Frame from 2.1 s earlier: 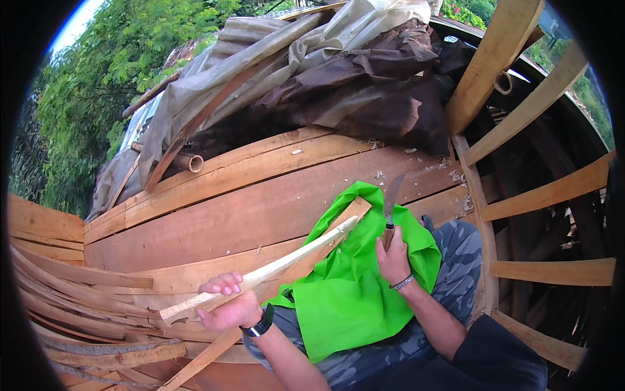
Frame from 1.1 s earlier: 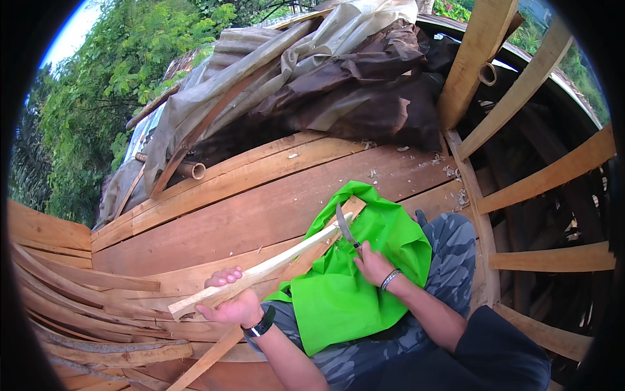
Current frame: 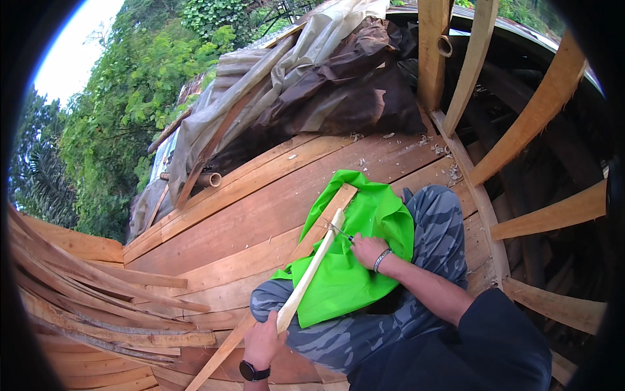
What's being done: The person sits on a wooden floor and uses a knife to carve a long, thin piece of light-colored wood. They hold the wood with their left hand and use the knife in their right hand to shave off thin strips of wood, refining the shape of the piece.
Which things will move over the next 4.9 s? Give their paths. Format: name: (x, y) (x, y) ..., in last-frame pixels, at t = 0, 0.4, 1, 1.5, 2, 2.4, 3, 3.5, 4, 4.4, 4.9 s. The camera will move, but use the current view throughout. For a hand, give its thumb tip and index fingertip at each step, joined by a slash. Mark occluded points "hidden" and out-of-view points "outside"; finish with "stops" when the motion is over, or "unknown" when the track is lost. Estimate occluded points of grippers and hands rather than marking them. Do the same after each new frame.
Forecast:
long pale carved wooden stick: (306, 279) (311, 272) stops
knife with curved blade and brown handle: (345, 236) (343, 223) (339, 207) (342, 229) (339, 226) (339, 223) (342, 212) (347, 201) (337, 223) (352, 199) (338, 218)
left hand: (285, 333)/(274, 323) (296, 328)/(286, 322) stops
right hand: (352, 248)/(360, 243) (351, 235)/(358, 232) (348, 223)/(354, 220) (350, 239)/(358, 234) (347, 239)/(355, 237) (346, 231)/(354, 229) (347, 225)/(354, 223) (349, 221)/(354, 218) (355, 237)/(353, 228) (355, 225)/(358, 215) (353, 237)/(352, 227)

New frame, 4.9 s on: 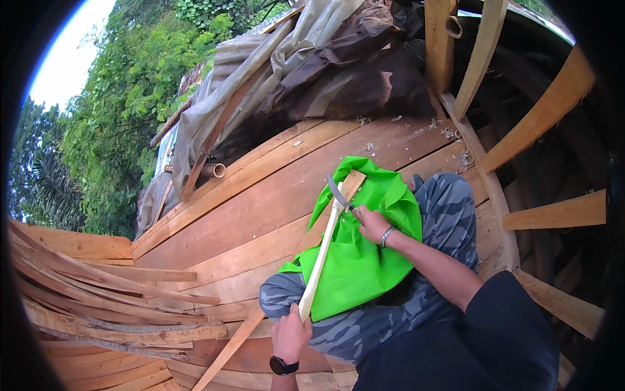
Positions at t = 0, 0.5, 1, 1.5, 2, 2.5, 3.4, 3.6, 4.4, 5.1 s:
long pale carved wooden stick: (321, 256) (322, 253) (322, 255) (317, 259) (297, 268) (292, 262) (310, 250) (311, 251) (335, 236) (319, 243)
knife with curved blade and brown handle: (348, 204) (349, 211) (357, 194) (347, 212) (340, 216) (334, 217) (344, 207) (337, 214) (352, 203) (331, 219)
left hand: (307, 319)/(296, 314) (307, 317)/(296, 313) (308, 319)/(296, 313) (303, 330)/(293, 314) (256, 337)/(250, 327) (260, 306)/(259, 302) (281, 302)/(275, 296) (281, 308)/(277, 299) (301, 304)/(296, 288) (282, 313)/(276, 297)
right hand: (363, 224)/(362, 214) (365, 227)/(366, 217) (357, 228)/(360, 217) (352, 224)/(358, 219) (352, 227)/(357, 222) (347, 229)/(355, 225) (348, 216)/(358, 217) (348, 222)/(356, 223) (356, 213)/(363, 215) (344, 228)/(353, 229)

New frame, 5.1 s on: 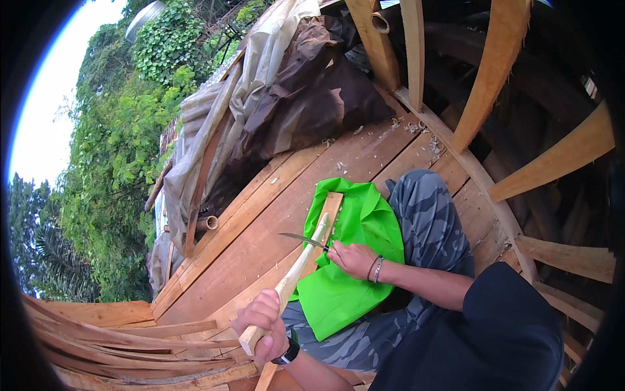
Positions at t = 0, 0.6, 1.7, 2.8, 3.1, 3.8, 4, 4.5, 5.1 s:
knife with curved blade and brown handle: (319, 244) (330, 232) (335, 230) (321, 240) (342, 226) (331, 229) (336, 227) (330, 231) (340, 225)
left hand: (274, 339)/(269, 327) (275, 336)/(271, 325) (275, 336)/(269, 327) (278, 340)/(275, 327) (277, 337)/(272, 327) (288, 338)/(281, 327) (287, 336)/(281, 325) (280, 337)/(274, 326) (282, 329)/(277, 318)
right hand: (333, 249)/(342, 248) (339, 244)/(349, 242) (343, 243)/(352, 243) (334, 246)/(341, 240) (343, 240)/(350, 236) (344, 240)/(350, 239) (344, 236)/(353, 233) (340, 239)/(349, 237) (345, 238)/(355, 233)

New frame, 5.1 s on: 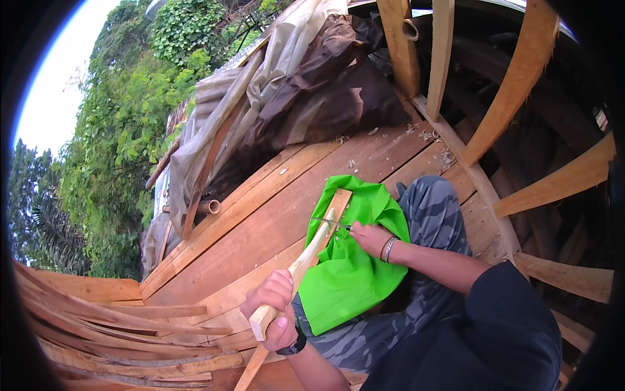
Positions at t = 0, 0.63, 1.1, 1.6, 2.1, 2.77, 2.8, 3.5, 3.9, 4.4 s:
long pale carved wooden stick: (302, 263) (298, 269) (297, 268) (300, 265) (294, 272) (293, 274) (293, 274) (303, 265) (297, 270) (303, 264)
knife with curved blade and brown handle: (342, 225) (327, 233) (332, 228) (338, 226) (320, 237) (318, 242) (318, 240) (339, 225) (328, 234) (341, 224)
right hand: (347, 238)/(356, 234) (344, 242)/(353, 236) (338, 242)/(347, 236) (348, 238)/(355, 233) (335, 249)/(342, 240) (339, 246)/(346, 238) (341, 244)/(347, 237) (344, 238)/(352, 233) (344, 245)/(350, 238) (346, 239)/(354, 233)

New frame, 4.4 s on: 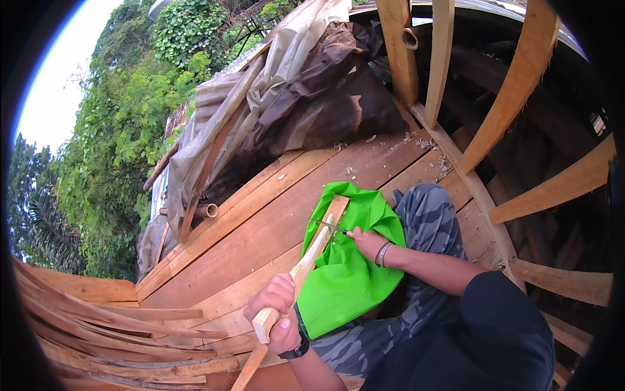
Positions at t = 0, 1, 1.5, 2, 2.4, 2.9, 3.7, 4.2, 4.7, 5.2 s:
knife with curved blade and brown handle: (339, 230) (330, 233) (323, 241) (337, 231) (323, 243) (333, 234) (342, 232) stops
left hand: (291, 323)/(283, 312) (288, 325)/(281, 314) (286, 324)/(278, 313) (287, 326)/(282, 313) (262, 323)/(269, 298) (284, 324)/(289, 305) (303, 336)/(309, 314) (289, 340)/(295, 322) stops

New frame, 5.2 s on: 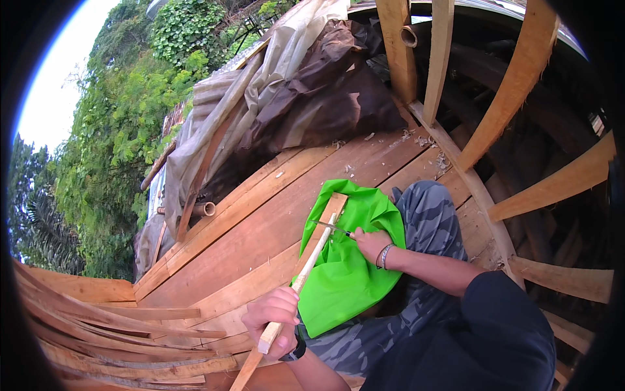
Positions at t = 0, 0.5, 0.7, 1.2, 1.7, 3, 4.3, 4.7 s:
long pale carved wooden stick: (303, 276) (297, 278) (293, 279) (289, 275) (288, 276) (294, 267) (295, 268) (290, 272)
knife with curved blade and brown handle: (343, 231) (330, 236) (326, 238) (325, 246) (325, 242) (339, 231) (339, 230) (317, 244)
left hand: (291, 341)/(294, 321) (282, 342)/(285, 325) (278, 341)/(281, 326) (262, 339)/(267, 326) (255, 334)/(261, 322) (248, 325)/(253, 315) stops
right hand: (350, 245)/(357, 241) (346, 247)/(353, 242) (342, 252)/(349, 247) (344, 261)/(351, 254) (344, 258)/(349, 248) (342, 251)/(349, 244) (346, 248)/(352, 240) (342, 253)/(344, 246)

